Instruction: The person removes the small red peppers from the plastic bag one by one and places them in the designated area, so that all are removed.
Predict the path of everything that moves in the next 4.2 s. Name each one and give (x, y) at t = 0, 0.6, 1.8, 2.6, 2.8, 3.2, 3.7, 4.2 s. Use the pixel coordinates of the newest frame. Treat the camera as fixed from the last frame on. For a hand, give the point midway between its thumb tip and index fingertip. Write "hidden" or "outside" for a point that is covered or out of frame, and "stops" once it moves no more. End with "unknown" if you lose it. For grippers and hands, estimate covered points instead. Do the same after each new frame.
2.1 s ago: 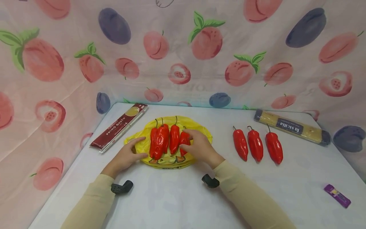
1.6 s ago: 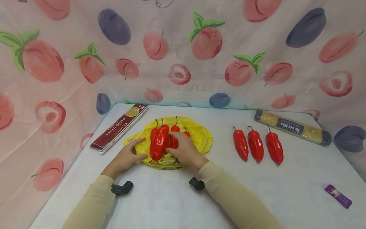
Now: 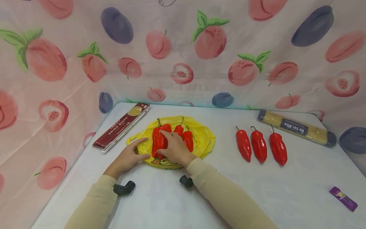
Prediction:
small red pepper: (160, 141) (157, 141) (177, 128) (204, 128) (211, 128) (223, 132) (227, 136) (227, 140)
right hand: (160, 140) (158, 142) (177, 130) (203, 129) (211, 129) (221, 132) (226, 136) (226, 139)

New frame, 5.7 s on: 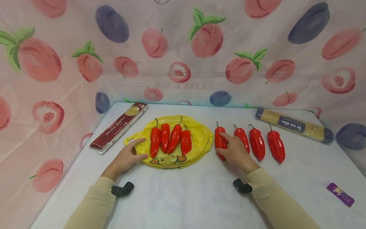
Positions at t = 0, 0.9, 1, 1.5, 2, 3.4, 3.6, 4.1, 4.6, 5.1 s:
right hand: (219, 141) (220, 141) (220, 141) (216, 135) (198, 135) (183, 144) (183, 143) (182, 143) (181, 143) (183, 141)

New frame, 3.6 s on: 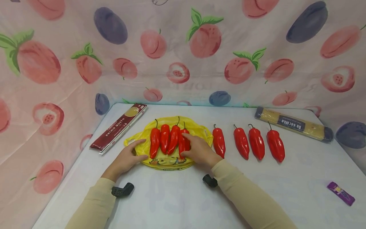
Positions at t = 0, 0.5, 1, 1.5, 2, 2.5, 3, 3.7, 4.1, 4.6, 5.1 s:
small red pepper: (185, 142) (184, 142) (184, 142) (186, 140) (191, 133) (210, 131) (236, 140) (268, 155) (277, 160) (280, 169) (276, 171)
right hand: (182, 144) (181, 144) (181, 143) (183, 141) (189, 132) (209, 131) (235, 140) (266, 154) (278, 159) (280, 167) (278, 169)

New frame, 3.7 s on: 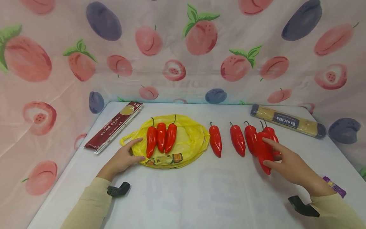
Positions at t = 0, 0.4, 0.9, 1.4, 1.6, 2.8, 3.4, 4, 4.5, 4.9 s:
small red pepper: (264, 152) (273, 157) (276, 166) (272, 168) stops
right hand: (262, 151) (273, 156) (275, 163) (273, 166) (273, 166) (277, 156) (241, 144) (200, 138) (178, 139) (172, 140)

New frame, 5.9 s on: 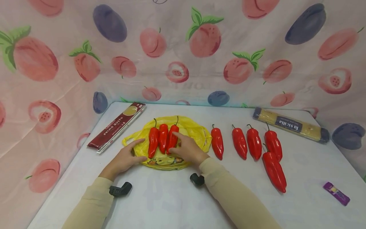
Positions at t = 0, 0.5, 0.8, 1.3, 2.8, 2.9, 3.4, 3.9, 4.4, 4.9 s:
small red pepper: (172, 139) (173, 138) (173, 138) (175, 136) (199, 133) (203, 133) (221, 141) (238, 147) (248, 154) (254, 160)
right hand: (171, 141) (168, 139) (168, 140) (171, 141) (198, 140) (202, 141) (220, 149) (235, 156) (245, 162) (251, 168)

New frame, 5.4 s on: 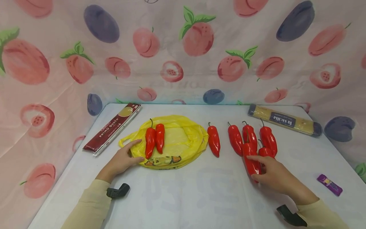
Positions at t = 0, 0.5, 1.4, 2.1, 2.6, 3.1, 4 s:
right hand: (249, 168) (250, 171) (251, 173) (254, 161) (231, 148) (200, 144) (163, 145)

